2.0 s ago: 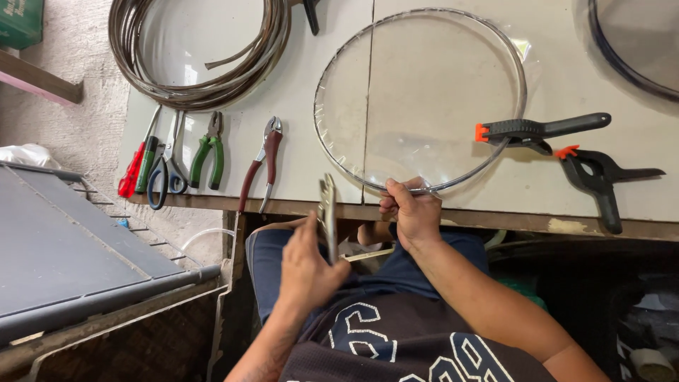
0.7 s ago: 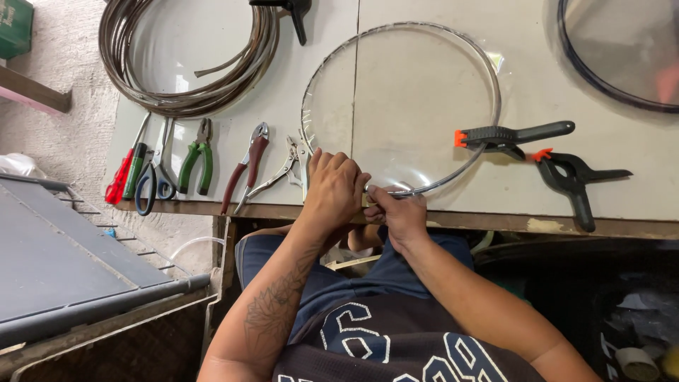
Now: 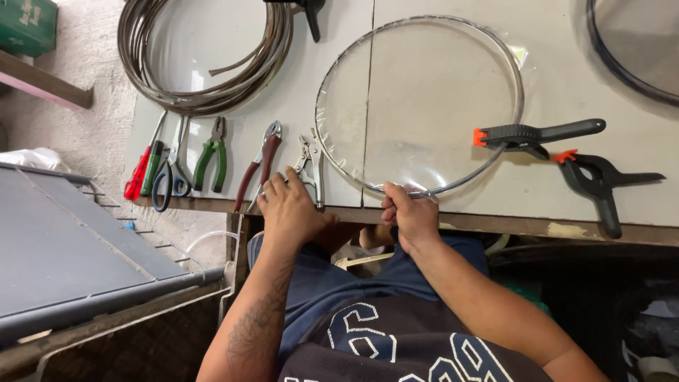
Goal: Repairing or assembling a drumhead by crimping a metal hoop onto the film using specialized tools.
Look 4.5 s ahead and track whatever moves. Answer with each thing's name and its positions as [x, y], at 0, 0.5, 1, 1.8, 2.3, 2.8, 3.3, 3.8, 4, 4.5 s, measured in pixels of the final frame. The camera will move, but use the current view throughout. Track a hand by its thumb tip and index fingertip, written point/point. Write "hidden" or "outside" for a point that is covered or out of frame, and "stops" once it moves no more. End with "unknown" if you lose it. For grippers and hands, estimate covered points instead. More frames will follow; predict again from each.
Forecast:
silver locking pliers: [309, 170] [295, 193] [364, 242] [376, 236] [377, 238] [378, 238] [379, 238] [371, 240] stops
left hand: [335, 219]/[287, 171] [307, 233]/[279, 189] [361, 296]/[376, 243] [374, 286]/[382, 232] [376, 287]/[383, 235] [378, 286]/[384, 237] stops

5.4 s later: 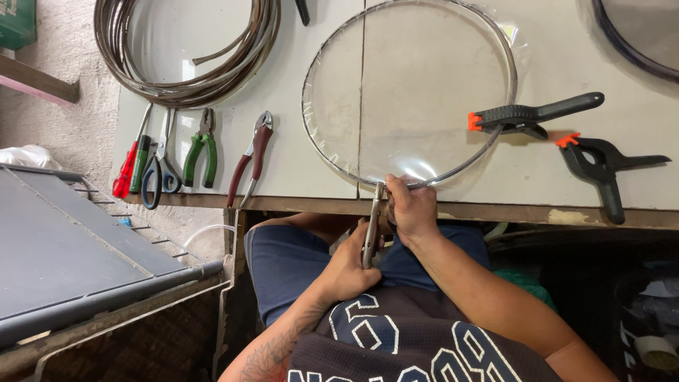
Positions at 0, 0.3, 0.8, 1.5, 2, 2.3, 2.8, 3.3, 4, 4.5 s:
silver locking pliers: [373, 226] [374, 225] [375, 224] [368, 228] [370, 226] [372, 225] [370, 226] [370, 225] [389, 218] [379, 233]
left hand: [373, 270]/[384, 231] [374, 268]/[384, 233] [375, 267]/[380, 245] [369, 273]/[377, 252] [372, 270]/[379, 257] [376, 271]/[383, 259] [372, 271]/[379, 262] [374, 266]/[378, 261] [395, 236]/[365, 257] [258, 178]/[244, 160]
right hand: [389, 177]/[392, 193] [388, 176]/[390, 193] [387, 176]/[391, 192] [388, 177]/[391, 193] [387, 176]/[391, 191] [386, 177]/[392, 190] [387, 177]/[392, 191] [388, 177]/[391, 195] [367, 286]/[355, 288] [357, 291]/[356, 303]

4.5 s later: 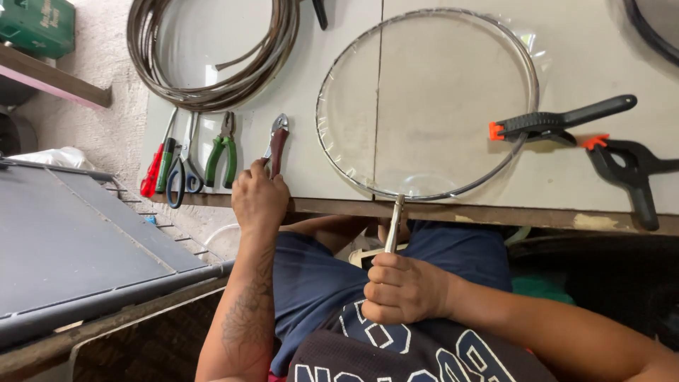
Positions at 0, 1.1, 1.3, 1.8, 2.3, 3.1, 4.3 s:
dark red-handled pliers: [273, 155] [351, 232] [351, 229] [346, 229] [353, 230] [356, 228] [367, 230]
left hand: [275, 179]/[261, 162] [352, 261]/[371, 236] [352, 256]/[372, 236] [347, 256]/[352, 260] [353, 257]/[374, 240] [354, 256]/[377, 239] [374, 245]/[382, 244]
right hand: [370, 292]/[369, 305] [375, 324]/[371, 331] [376, 327]/[374, 334] [376, 326]/[375, 335] [370, 320]/[366, 332] [362, 308]/[359, 321] [354, 294]/[351, 313]

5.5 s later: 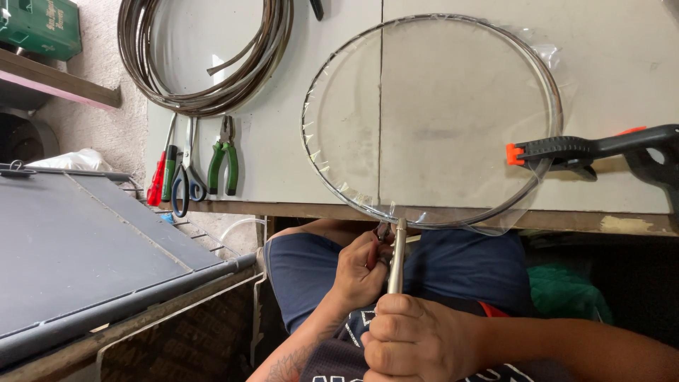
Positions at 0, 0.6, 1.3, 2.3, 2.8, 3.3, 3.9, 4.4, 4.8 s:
clear drumhead with metal hoop and attached clamp: [433, 121] [432, 121] [434, 117] [450, 97] [451, 98] [455, 100] [454, 111] stops
silver locking pliers: [397, 268] [392, 267] [391, 263] [394, 242] [400, 246] [409, 247] [424, 265] [423, 267] [414, 264]
dark red-handled pliers: [379, 242] [376, 242] [376, 240] [358, 231] [355, 229] [350, 226] [357, 230] [354, 230] [343, 233]
left hand: [377, 258]/[387, 262] [373, 264]/[375, 258] [378, 259]/[379, 262] [358, 263]/[366, 254] [360, 258]/[366, 249] [346, 256]/[361, 249] [358, 249]/[376, 230] [357, 253]/[366, 250] [345, 256]/[349, 255]
right hand: [362, 371]/[374, 357] [364, 362]/[367, 365] [368, 351]/[364, 359] [373, 303]/[374, 311] [379, 310]/[382, 321] [392, 319]/[392, 329] [404, 357]/[421, 358] [403, 340]/[414, 354] [401, 352]/[401, 359]

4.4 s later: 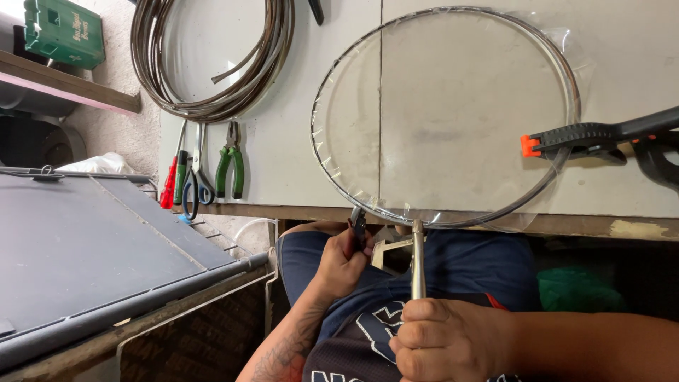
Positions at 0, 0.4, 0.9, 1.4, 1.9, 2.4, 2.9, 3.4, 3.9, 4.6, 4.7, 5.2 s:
silver locking pliers: [418, 272] [409, 269] [405, 267] [401, 265] [398, 264] [397, 262] [396, 263] stops
dark red-handled pliers: [355, 232] [345, 236] [337, 235] [344, 237] [340, 236] [347, 236] [348, 237] [341, 236] [347, 235] [354, 240] stops
left hand: [359, 255]/[367, 252] [347, 258]/[351, 257] [326, 265]/[332, 266] [337, 269]/[343, 268] [332, 268]/[339, 270] [342, 277]/[350, 270] [339, 273]/[352, 272] [325, 269]/[331, 275] [331, 269]/[339, 271] [350, 272]/[339, 277] [351, 269]/[340, 276] [343, 279]/[347, 279]
right hand: [396, 344]/[407, 359] [393, 357]/[394, 364] [388, 352]/[388, 360] [383, 356]/[384, 360] [378, 352]/[380, 355] [384, 366]/[378, 352] [381, 358]/[378, 352] [372, 341]/[375, 350] stops

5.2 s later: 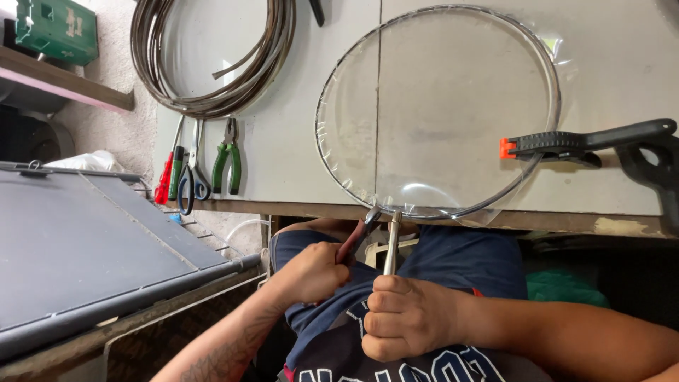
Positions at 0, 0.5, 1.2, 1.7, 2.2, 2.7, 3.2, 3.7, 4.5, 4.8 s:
clear drumhead with metal hoop and attached clamp: [438, 112] [437, 114] [430, 129] [434, 128] [435, 130] [436, 131] [436, 133] stops
silver locking pliers: [390, 255] [390, 256] [394, 275] [394, 274] [396, 277] [402, 283] [403, 284] [403, 286] [414, 293] [412, 292]
dark red-handled pliers: [356, 238] [363, 242] [378, 247] [375, 246] [361, 246] [352, 243] [349, 244] [338, 240] [331, 239] [330, 237]
left hand: [342, 275]/[344, 275] [349, 275]/[344, 278] [381, 264]/[384, 258] [380, 261]/[383, 258] [368, 264]/[378, 258] [372, 254]/[380, 242] [357, 262]/[369, 257] [346, 258]/[359, 251] [338, 256]/[352, 250] [339, 254]/[352, 250]
right hand: [368, 330]/[370, 338] [368, 329]/[371, 340] [372, 359]/[381, 370] [366, 366]/[382, 366] [369, 369]/[387, 367] [396, 371]/[393, 373] [398, 361]/[390, 372] [395, 363]/[390, 371] [406, 369]/[412, 381] [401, 366]/[411, 377]

